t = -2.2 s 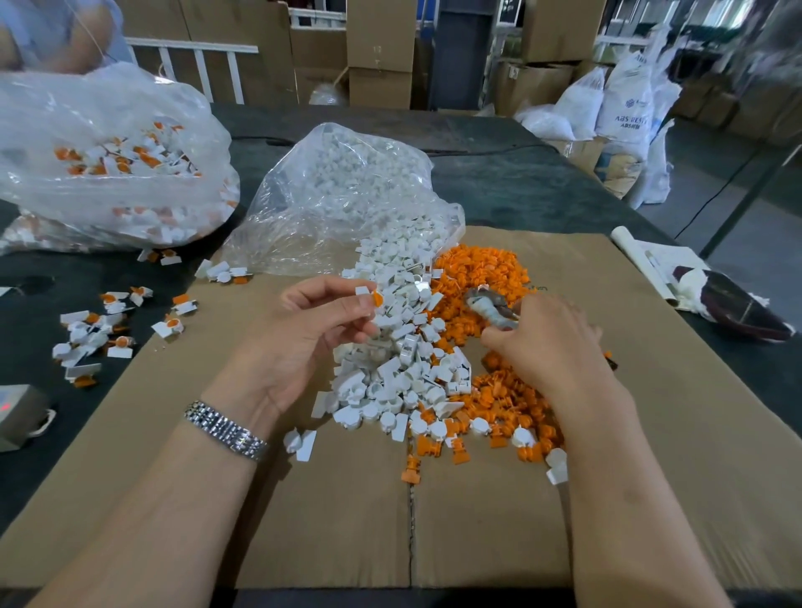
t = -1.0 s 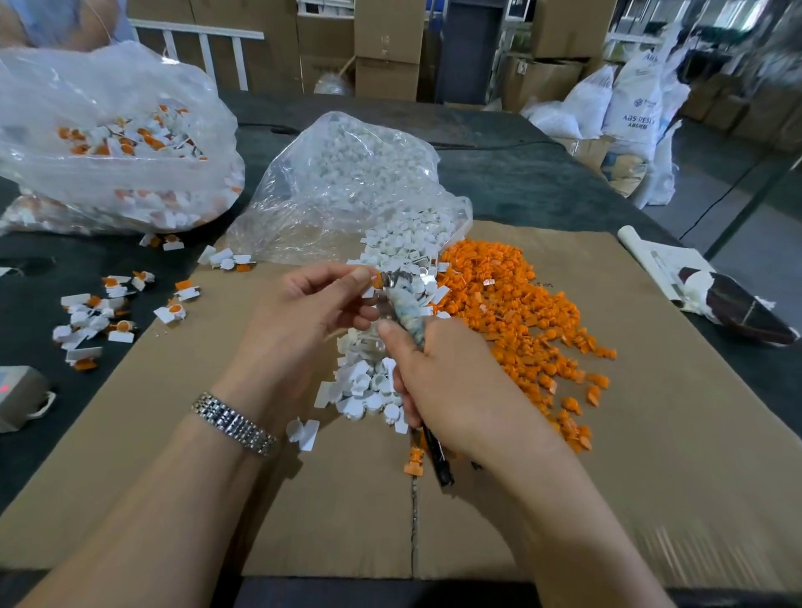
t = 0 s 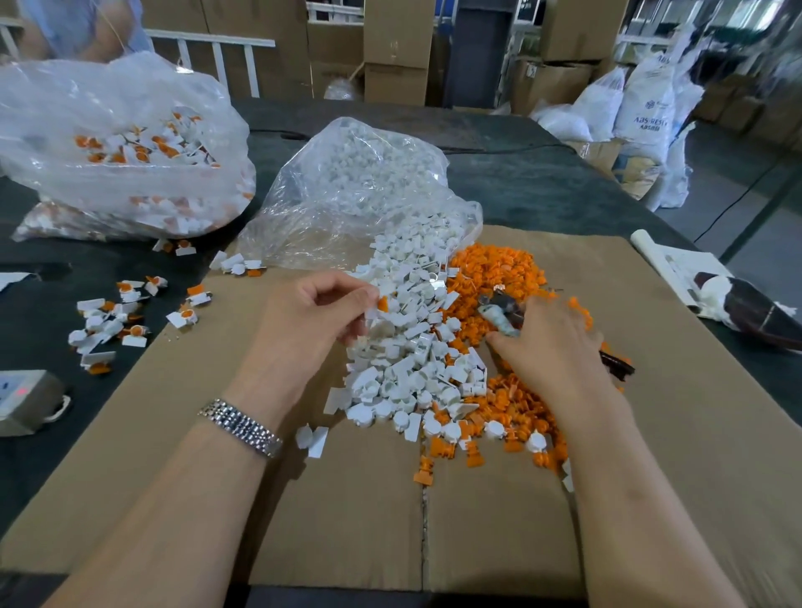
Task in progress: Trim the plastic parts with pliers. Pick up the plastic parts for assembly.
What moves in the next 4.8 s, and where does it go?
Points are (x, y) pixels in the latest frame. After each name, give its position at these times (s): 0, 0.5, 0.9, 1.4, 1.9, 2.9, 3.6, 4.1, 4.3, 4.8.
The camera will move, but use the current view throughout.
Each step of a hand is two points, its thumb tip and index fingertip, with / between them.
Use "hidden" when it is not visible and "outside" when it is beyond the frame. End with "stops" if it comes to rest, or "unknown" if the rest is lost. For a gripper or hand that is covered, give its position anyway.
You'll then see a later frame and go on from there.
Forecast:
pliers with red and black handles: (508, 316) (567, 343) stops
assembled white and orange clip: (380, 303) (312, 313) (252, 322) stops
left hand: (372, 291)/(378, 294) (323, 301)/(338, 290) (344, 321)/(348, 311) (413, 332)/(398, 309) (415, 316)/(410, 312) (410, 315)/(427, 299) (411, 300)/(429, 294) (401, 303)/(408, 312) (398, 301)/(410, 316) (405, 295)/(413, 302)
right hand: (487, 329)/(524, 323) (467, 329)/(464, 315) (477, 320)/(469, 319) (435, 307)/(431, 300) (432, 312)/(428, 307) (427, 314)/(424, 305) (421, 317)/(419, 289) (419, 318)/(417, 289) (420, 319)/(418, 294) (422, 315)/(420, 286)

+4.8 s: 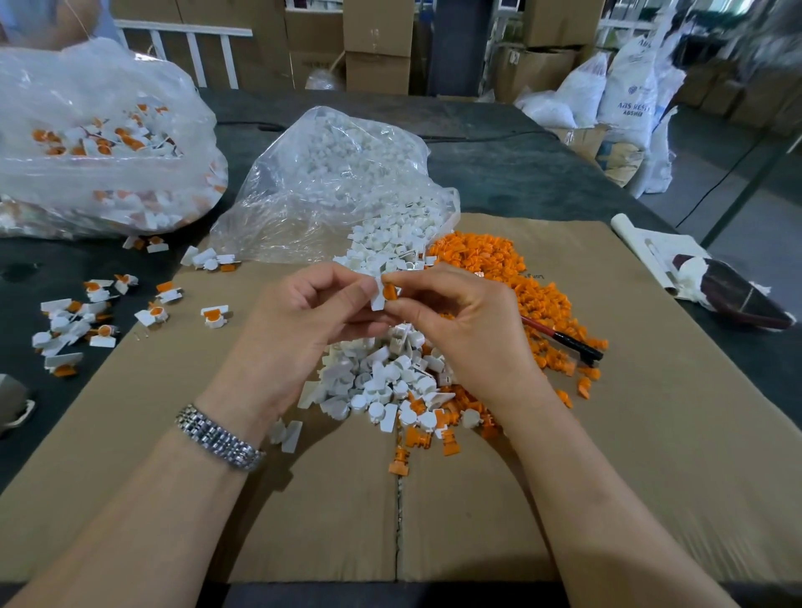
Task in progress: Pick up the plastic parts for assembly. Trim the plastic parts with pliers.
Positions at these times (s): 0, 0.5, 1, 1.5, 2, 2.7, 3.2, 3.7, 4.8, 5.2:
pliers with red and black handles: (539, 327) (539, 327) (485, 305) (480, 266) (387, 322) (375, 325) (452, 271) (477, 300) (561, 337) (561, 337)
white plastic part: (378, 293) (371, 294) (364, 289) (340, 268) (336, 265) (348, 284) (348, 283) hidden hidden (250, 299)
orange plastic part: (390, 292) (385, 300) (373, 293) (351, 273) (346, 267) (358, 282) (357, 282) hidden hidden (246, 302)
left hand: (373, 283)/(383, 290) (381, 303)/(378, 298) (369, 294)/(367, 289) (348, 275)/(346, 273) (343, 267)/(337, 267) (354, 286)/(351, 287) (343, 268)/(351, 280) (280, 286)/(283, 268) (356, 308)/(361, 292) (393, 317)/(380, 262)
right hand: (393, 303)/(390, 274) (386, 312)/(384, 287) (469, 320)/(509, 307) (466, 283)/(464, 313) (382, 332)/(385, 362) (361, 326)/(394, 367) (445, 268)/(453, 314) (462, 317)/(499, 305) (451, 288)/(448, 289) (402, 295)/(397, 293)

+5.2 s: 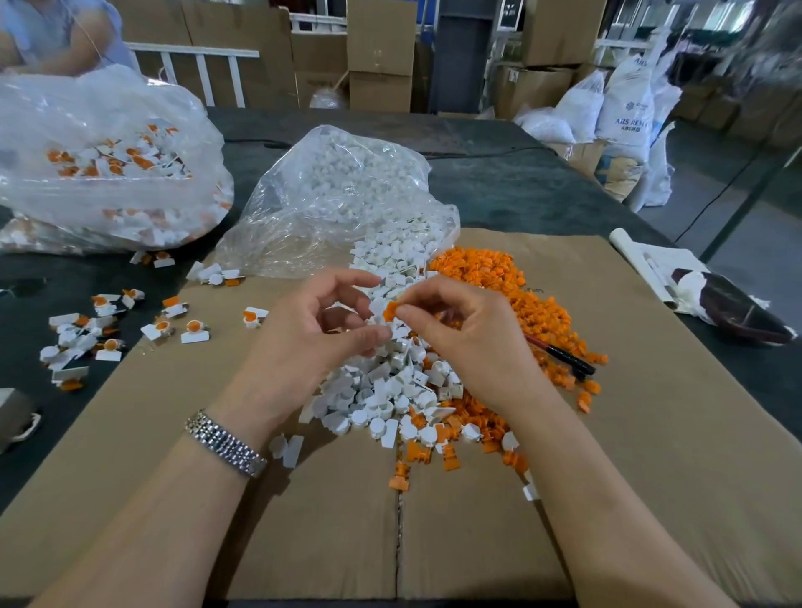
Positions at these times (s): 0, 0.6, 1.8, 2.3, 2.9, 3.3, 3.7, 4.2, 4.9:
pliers with red and black handles: (549, 349) (549, 349) (549, 349) (549, 349) (549, 349) (484, 321) (496, 274) (409, 342) (454, 368)
white plastic part: (380, 325) (389, 313) (382, 307) (382, 316) (378, 317) (374, 312) (357, 293) (359, 298) (365, 329)
orange plastic part: (391, 310) (398, 304) (394, 305) (396, 315) (392, 322) (384, 313) (368, 296) (367, 300) (371, 328)
left hand: (395, 332)/(382, 279) (377, 309)/(376, 284) (378, 315)/(394, 296) (386, 322)/(396, 298) (391, 331)/(384, 328) (381, 323)/(377, 321) (366, 303)/(367, 302) (363, 305)/(352, 310) (366, 330)/(366, 344)
right hand: (403, 311)/(398, 309) (409, 306)/(402, 302) (400, 321)/(407, 294) (397, 327)/(394, 303) (393, 335)/(386, 307) (471, 342)/(516, 341) (480, 291)/(485, 320) (390, 350)/(403, 387) (406, 360)/(446, 410)

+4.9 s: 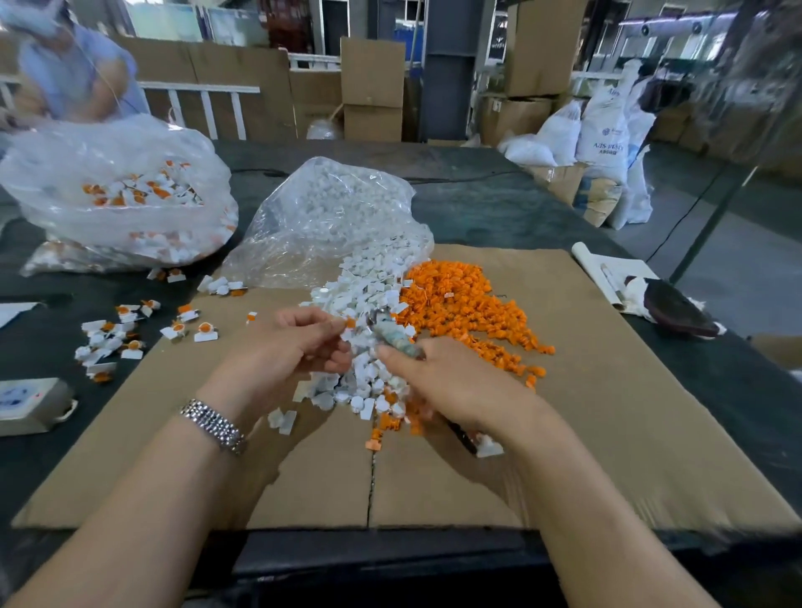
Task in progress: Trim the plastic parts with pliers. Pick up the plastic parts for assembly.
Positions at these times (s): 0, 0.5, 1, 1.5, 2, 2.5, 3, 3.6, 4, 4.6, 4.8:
pliers with red and black handles: (401, 340) (467, 320) (485, 326) stops
white plastic part: (345, 325) (183, 331) stops
orange plastic part: (350, 323) (189, 339) stops
white plastic part: hidden hidden hidden hidden (333, 315) (363, 296) (369, 300) (357, 299) (361, 299) (357, 304) (356, 308)
left hand: (345, 324)/(345, 336) (281, 392)/(263, 363) (360, 451)/(316, 330) (328, 375)/(326, 349) (333, 321)/(330, 294) (359, 288)/(364, 272) (361, 312)/(361, 300) (360, 317)/(364, 293) (362, 306)/(363, 297) (351, 303)/(358, 299) (354, 307)/(359, 304)
right hand: (374, 344)/(407, 385) (448, 327)/(485, 320) (441, 456)/(460, 358) (435, 368)/(445, 353) (425, 303)/(427, 311) (372, 291)/(375, 291) (387, 283)/(389, 284) (374, 302)/(376, 301) (372, 302)/(377, 309) (365, 311)/(367, 290) (364, 314)/(364, 297)

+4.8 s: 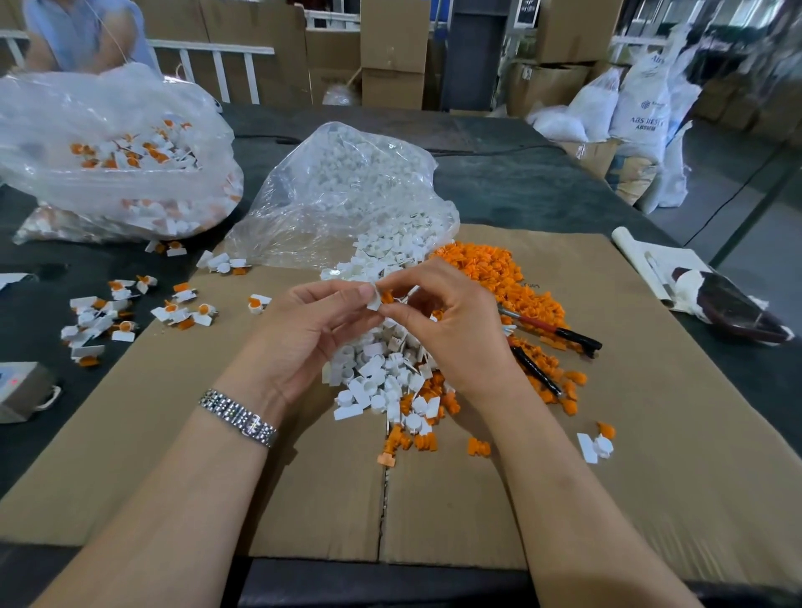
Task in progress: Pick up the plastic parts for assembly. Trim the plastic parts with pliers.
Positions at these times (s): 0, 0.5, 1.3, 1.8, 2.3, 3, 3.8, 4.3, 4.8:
pliers with red and black handles: (524, 326) (524, 326) (524, 326) (487, 308) (419, 306) (399, 318) (486, 285) (478, 291) (530, 316)
white plastic part: (373, 298) (377, 294) (377, 299) (361, 291) (352, 273) (362, 285) hidden hidden hidden
orange plastic part: (386, 297) (388, 295) (383, 300) (371, 289) (362, 275) (372, 283) hidden hidden hidden
white plastic part: hidden hidden hidden hidden hidden hidden hidden (312, 309) (339, 291)
left hand: (372, 296)/(378, 293) (376, 297)/(379, 292) (377, 304)/(375, 296) (370, 292)/(365, 283) (360, 276)/(355, 273) (365, 287)/(359, 289) (258, 283)/(257, 262) (314, 309)/(308, 303) (347, 290)/(344, 286)
right hand: (383, 305)/(383, 285) (384, 306)/(390, 287) (391, 309)/(387, 286) (480, 329)/(515, 333) (415, 328)/(427, 359) (379, 322)/(408, 363) (476, 300)/(515, 290) (466, 298)/(489, 284) (455, 338)/(452, 331)

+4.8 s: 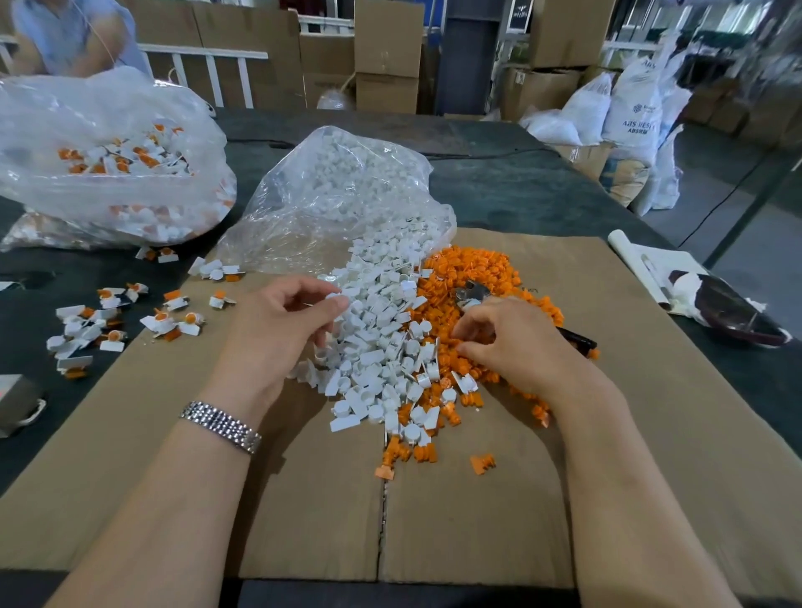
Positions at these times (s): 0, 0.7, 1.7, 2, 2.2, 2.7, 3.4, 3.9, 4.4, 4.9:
pliers with red and black handles: (479, 296) (479, 296) (479, 296) (479, 296) (479, 296) (479, 296) (479, 296) (488, 311) (480, 277) (412, 322)
white plastic part: (335, 298) (383, 312) (391, 305) (379, 296) (377, 296) (386, 303) (378, 301) (370, 293) (358, 283) (356, 283)
orange plastic part: hidden (400, 298) (394, 294) (393, 293) (392, 297) (398, 302) (391, 307) (381, 298) (369, 286) (365, 286)
left hand: (342, 297)/(339, 293) (375, 323)/(374, 304) (392, 312)/(387, 296) (388, 304)/(383, 280) (379, 311)/(384, 285) (386, 307)/(391, 290) (387, 311)/(386, 303) (373, 298)/(376, 289) (363, 285)/(365, 282) (361, 287)/(363, 286)
right hand: (453, 345)/(450, 337) (407, 301)/(405, 290) (401, 294)/(403, 303) (393, 297)/(395, 308) (387, 312)/(403, 283) (399, 309)/(399, 285) (392, 318)/(392, 295) (480, 330)/(521, 324) (473, 301)/(467, 319) (410, 343)/(407, 369)

